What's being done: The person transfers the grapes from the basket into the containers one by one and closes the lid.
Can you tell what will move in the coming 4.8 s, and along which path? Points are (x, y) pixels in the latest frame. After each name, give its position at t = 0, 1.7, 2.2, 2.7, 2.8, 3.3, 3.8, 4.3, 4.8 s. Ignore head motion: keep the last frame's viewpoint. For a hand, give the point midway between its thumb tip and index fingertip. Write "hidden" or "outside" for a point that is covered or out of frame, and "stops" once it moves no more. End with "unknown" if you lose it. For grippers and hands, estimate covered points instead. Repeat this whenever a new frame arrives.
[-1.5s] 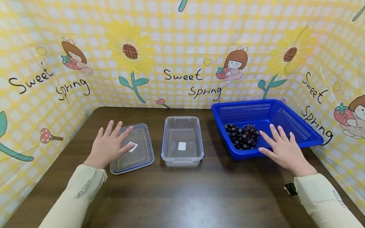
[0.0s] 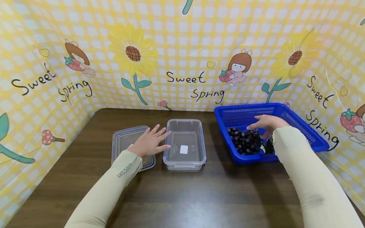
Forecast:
bunch of dark grapes: (251, 141) (248, 141) (250, 142) (253, 130) (251, 128) (249, 126) (235, 126) (212, 125) (189, 128)
right hand: (243, 122) (243, 134) (240, 134) (241, 120) (240, 117) (237, 113) (224, 113) (204, 111) (183, 115)

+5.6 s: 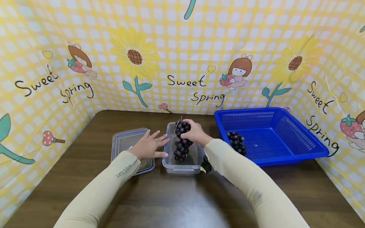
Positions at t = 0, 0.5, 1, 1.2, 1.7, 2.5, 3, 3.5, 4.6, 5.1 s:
bunch of dark grapes: (182, 141) (180, 147) (179, 149) stops
right hand: (176, 128) (173, 136) (171, 140) (171, 140) (178, 134) (235, 127) (246, 124) (240, 128) (224, 135) (222, 137)

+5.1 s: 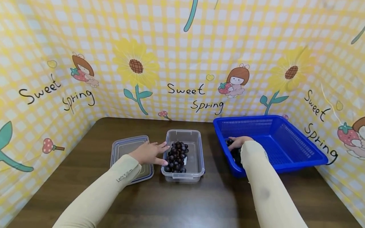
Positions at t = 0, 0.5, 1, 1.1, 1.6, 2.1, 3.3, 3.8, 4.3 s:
bunch of dark grapes: (235, 151) (234, 152) (235, 152) (236, 151) (238, 144) (250, 128) (217, 128) (194, 136) (191, 143)
right hand: (221, 144) (220, 149) (223, 148) (223, 147) (227, 136) (239, 116) (207, 115) (185, 122) (185, 129)

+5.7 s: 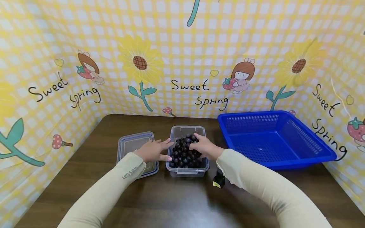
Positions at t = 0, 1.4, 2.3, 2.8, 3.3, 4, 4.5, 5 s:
clear plastic lid with blue seal: (137, 154) (137, 154) (137, 154) (137, 154) (135, 156) (139, 156) (138, 147) (146, 141)
left hand: (167, 150) (166, 151) (117, 175) (118, 181) (113, 184) (111, 177) (114, 150) (122, 133)
right hand: (185, 140) (185, 140) (150, 157) (146, 172) (147, 178) (149, 179) (154, 157) (166, 138)

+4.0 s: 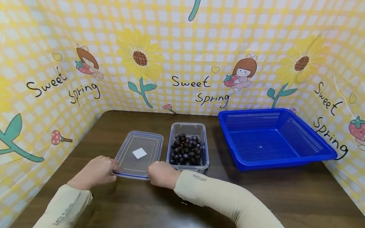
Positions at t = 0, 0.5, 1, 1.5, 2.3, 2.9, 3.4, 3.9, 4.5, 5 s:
clear plastic lid with blue seal: (139, 153) (138, 145) (147, 139) (164, 128) (184, 123) (187, 134) (185, 142) (187, 140) (187, 142) (187, 144)
left hand: (111, 174) (115, 147) (123, 131) (136, 106) (162, 95) (164, 105) (166, 117) (170, 118) (176, 126) (174, 128)
right hand: (149, 177) (154, 154) (167, 136) (182, 108) (198, 93) (197, 106) (196, 118) (198, 118) (196, 126) (195, 128)

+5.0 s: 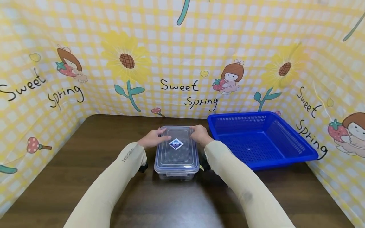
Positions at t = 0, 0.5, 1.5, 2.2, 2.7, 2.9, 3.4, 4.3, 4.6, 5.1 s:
clear plastic lid with blue seal: (177, 148) (177, 148) (169, 150) (164, 151) stops
clear plastic container: (177, 154) (177, 154) (169, 157) stops
left hand: (163, 132) (155, 136) (144, 142) (144, 146) stops
right hand: (185, 131) (185, 136) (180, 144) (176, 143) (178, 142) (179, 141) (178, 142) (179, 139) (179, 136) (179, 135)

